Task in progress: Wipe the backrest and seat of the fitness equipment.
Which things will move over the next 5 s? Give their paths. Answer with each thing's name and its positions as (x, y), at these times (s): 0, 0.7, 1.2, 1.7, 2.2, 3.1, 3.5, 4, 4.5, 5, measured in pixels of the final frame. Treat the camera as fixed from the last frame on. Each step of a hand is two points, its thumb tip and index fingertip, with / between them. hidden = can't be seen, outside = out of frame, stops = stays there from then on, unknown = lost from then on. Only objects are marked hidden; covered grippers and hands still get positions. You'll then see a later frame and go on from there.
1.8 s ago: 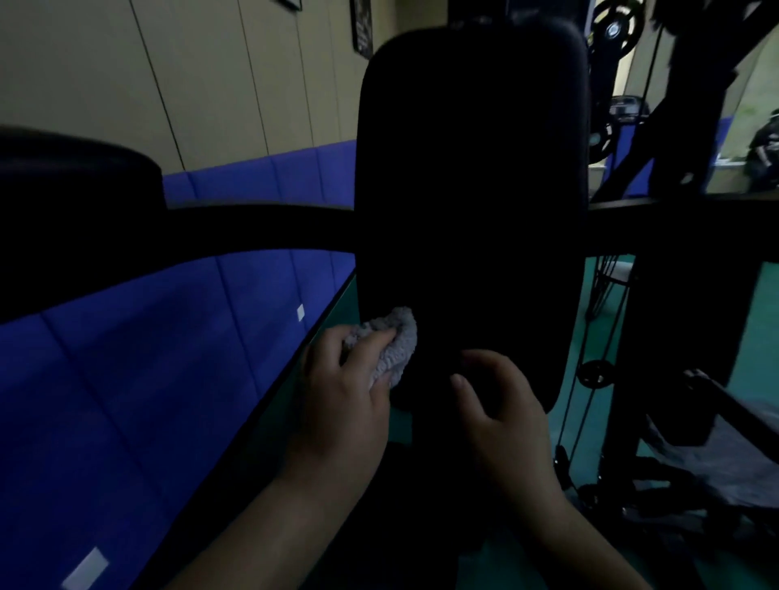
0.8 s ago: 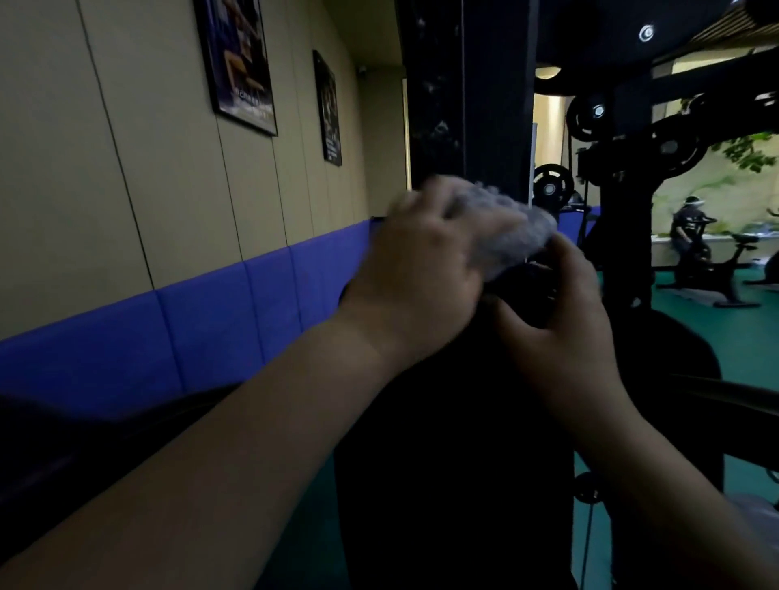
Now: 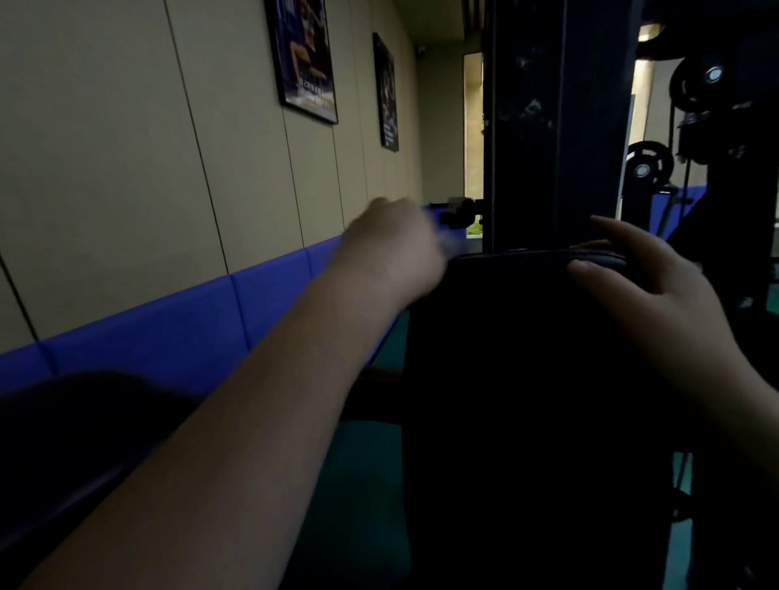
grey cleaning cloth: (441, 236) (527, 217) (487, 108) (528, 117) (531, 115) (510, 59) (507, 46) (497, 179) (452, 212) (506, 212)
left hand: (431, 242)/(423, 251) (519, 219)/(550, 219) (472, 141)/(485, 102) (510, 157)/(536, 106) (523, 158)/(541, 100) (525, 89)/(525, 21) (495, 80)/outside (474, 200)/(506, 176) (434, 214)/(457, 210) (503, 218)/(528, 228)
right hand: (573, 260)/(589, 206) (571, 259)/(589, 197) (520, 234)/(540, 170) (518, 226)/(542, 150) (529, 206)/(548, 112) (533, 208)/(556, 115) (538, 208)/(556, 114) (537, 211)/(552, 119) (550, 205)/(549, 124) (551, 204)/(551, 122)

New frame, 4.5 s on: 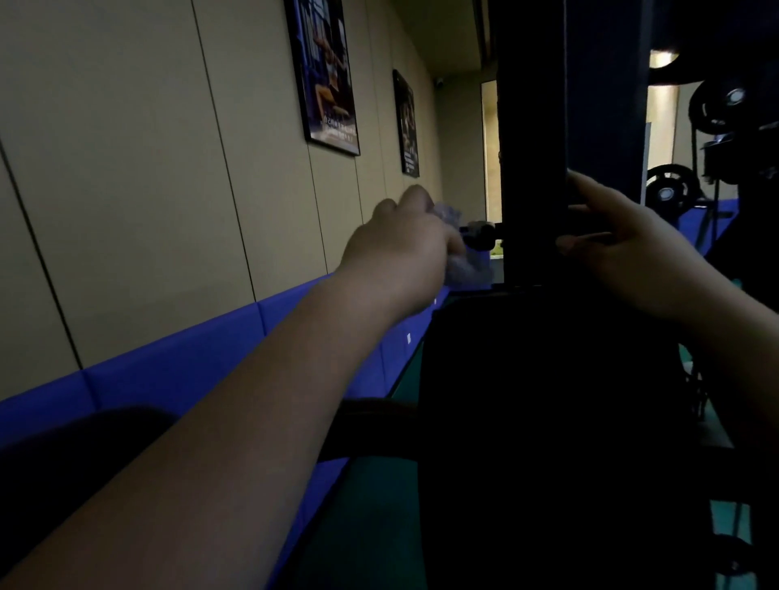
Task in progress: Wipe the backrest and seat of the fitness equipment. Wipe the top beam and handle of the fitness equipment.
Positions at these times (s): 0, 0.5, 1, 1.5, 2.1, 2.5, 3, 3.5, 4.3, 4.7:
grey cleaning cloth: (463, 249) (515, 250) (395, 315) (364, 425) (327, 426) outside outside hidden hidden hidden
left hand: (445, 253)/(468, 247) (513, 256)/(539, 266) (390, 329)/(407, 289) (374, 433)/(359, 413) (312, 465)/(328, 406) outside/(330, 565) outside unknown
right hand: (561, 241)/(556, 163) (563, 240)/(558, 161) (573, 268)/(551, 237) (470, 418)/(443, 374) (453, 474)/(424, 437) outside/(419, 566) outside unknown

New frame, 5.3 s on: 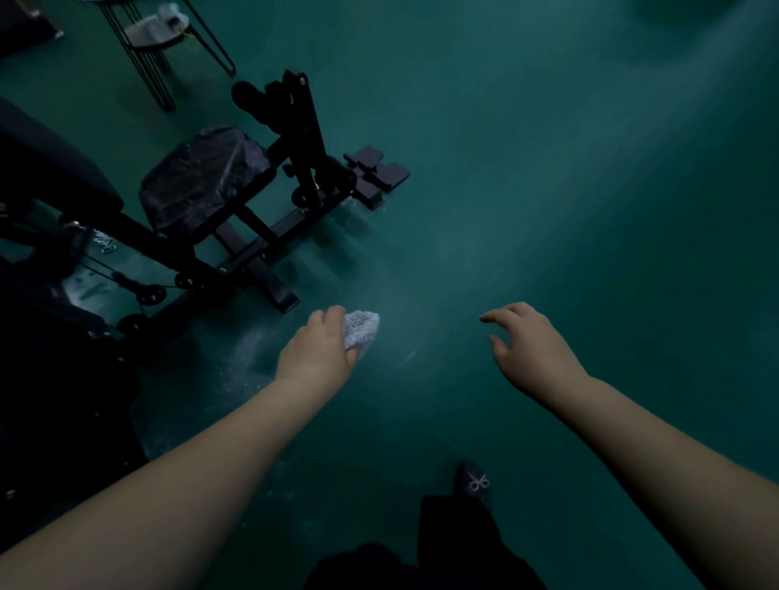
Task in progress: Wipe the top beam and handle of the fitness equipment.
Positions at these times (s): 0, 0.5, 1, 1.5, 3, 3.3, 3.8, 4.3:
grey cleaning cloth: (359, 330) (366, 219) (377, 109) (382, 33) outside outside outside outside
left hand: (357, 343)/(341, 313) (369, 223)/(348, 217) (379, 110)/(366, 107) (386, 31)/(373, 37) outside outside outside outside
right hand: (493, 336)/(483, 317) (466, 199)/(456, 192) (447, 94)/(438, 92) (431, 7)/(419, 9) outside outside outside outside

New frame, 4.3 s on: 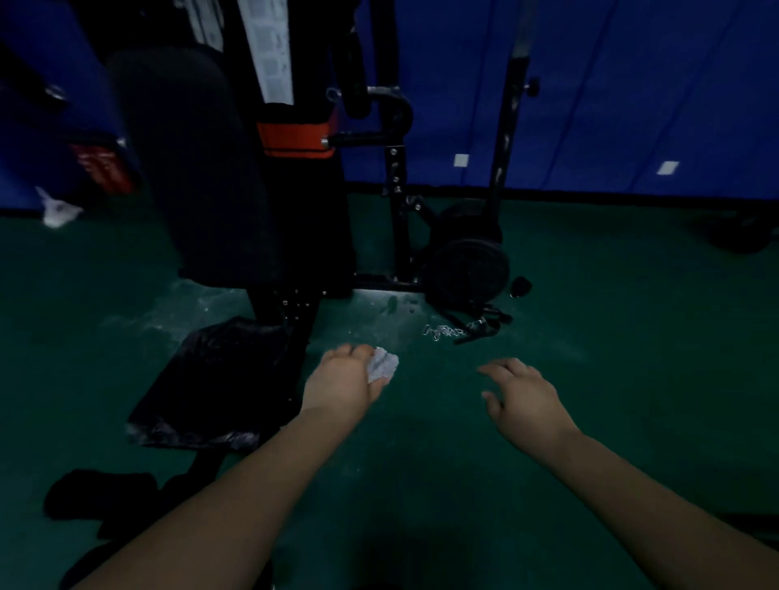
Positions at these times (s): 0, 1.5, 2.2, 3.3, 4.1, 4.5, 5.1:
grey cleaning cloth: (381, 364) (355, 32) (389, 81) (368, 45) (367, 52) (377, 63) (375, 81)
left hand: (386, 372)/(372, 344) (350, 52)/(350, 22) (378, 91)/(385, 74) (353, 5)/outside (358, 21)/outside (373, 75)/(335, 53) (361, 67)/(330, 59)
right hand: (486, 390)/(477, 364) (392, 76)/(382, 55) (391, 86)/(385, 68) (370, 39)/(358, 28) (365, 48)/(360, 51) (374, 52)/(368, 56) (368, 80)/(371, 84)

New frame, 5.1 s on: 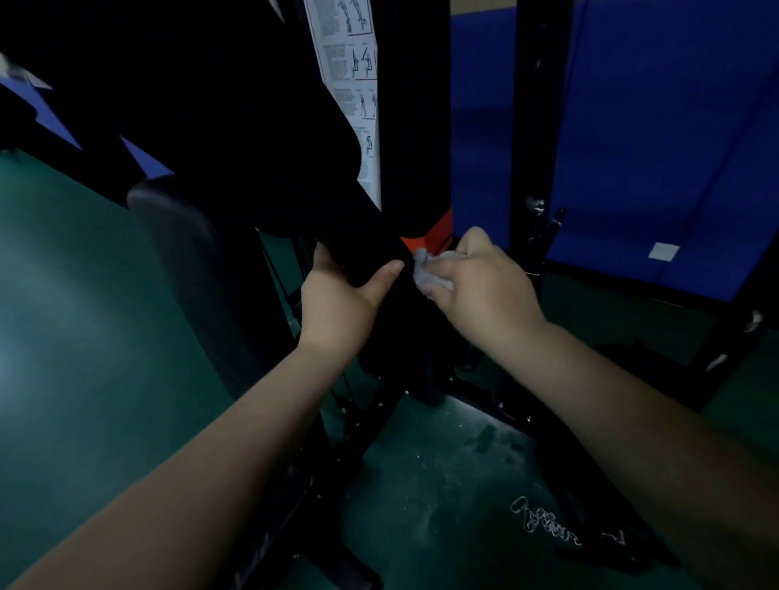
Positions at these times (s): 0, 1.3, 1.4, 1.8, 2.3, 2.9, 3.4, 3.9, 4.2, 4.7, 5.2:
grey cleaning cloth: (435, 271) (522, 299) (487, 297) (526, 349) (500, 332) (487, 248) (424, 267) (428, 264) (421, 256) (477, 316) (443, 286)
left hand: (395, 263)/(351, 239) (416, 314)/(375, 290) (430, 331)/(400, 296) (452, 312)/(452, 276) (453, 301)/(450, 275) (424, 288)/(425, 256) (386, 262)/(377, 242) (384, 264)/(359, 213) (417, 263)/(398, 226) (445, 260)/(426, 262) (444, 258)/(422, 261)
right hand: (414, 277)/(433, 268) (518, 295)/(518, 271) (475, 304)/(482, 266) (518, 344)/(523, 322) (479, 334)/(492, 310) (487, 228)/(478, 205) (411, 249)/(404, 267) (410, 256)/(394, 256) (392, 243)/(387, 249) (461, 323)/(460, 320) (416, 281)/(424, 278)

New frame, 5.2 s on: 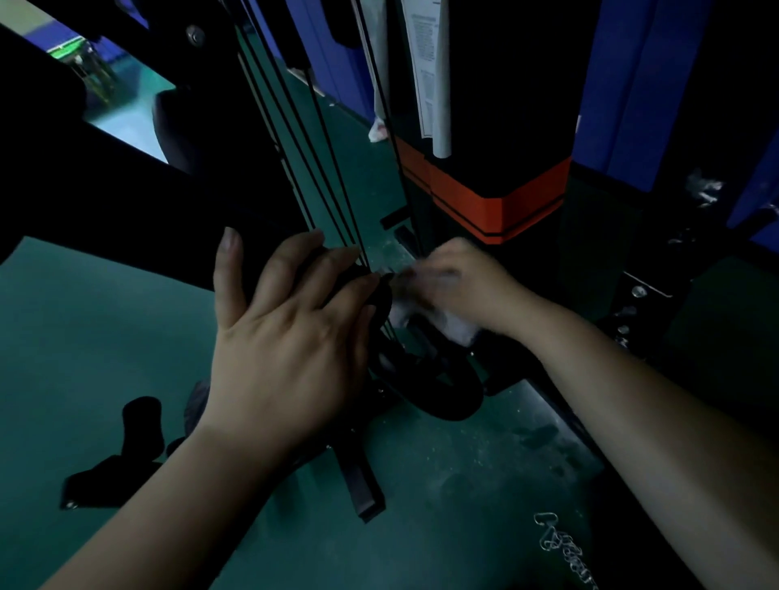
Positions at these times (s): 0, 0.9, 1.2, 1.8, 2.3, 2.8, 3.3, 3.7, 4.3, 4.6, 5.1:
grey cleaning cloth: (432, 304) (406, 293) (400, 281) (420, 298) (499, 388) (374, 440) (425, 386) (369, 332) (398, 362) (313, 346) (298, 367)
left hand: (369, 294)/(364, 278) (365, 296)/(366, 280) (365, 298)/(361, 277) (363, 298)/(362, 277) (348, 373)/(357, 316) (369, 451)/(382, 399) (421, 416)/(435, 378) (372, 355)/(370, 319) (388, 370)/(402, 329) (301, 374)/(305, 323) (287, 406)/(284, 341)
right hand: (395, 287)/(407, 286) (384, 276)/(376, 276) (379, 269)/(379, 265) (410, 276)/(423, 309) (476, 355)/(469, 368) (375, 434)/(382, 406) (452, 422)/(496, 388) (433, 393)/(436, 377) (429, 399)/(445, 368) (395, 384)/(409, 344) (401, 384)/(405, 350)

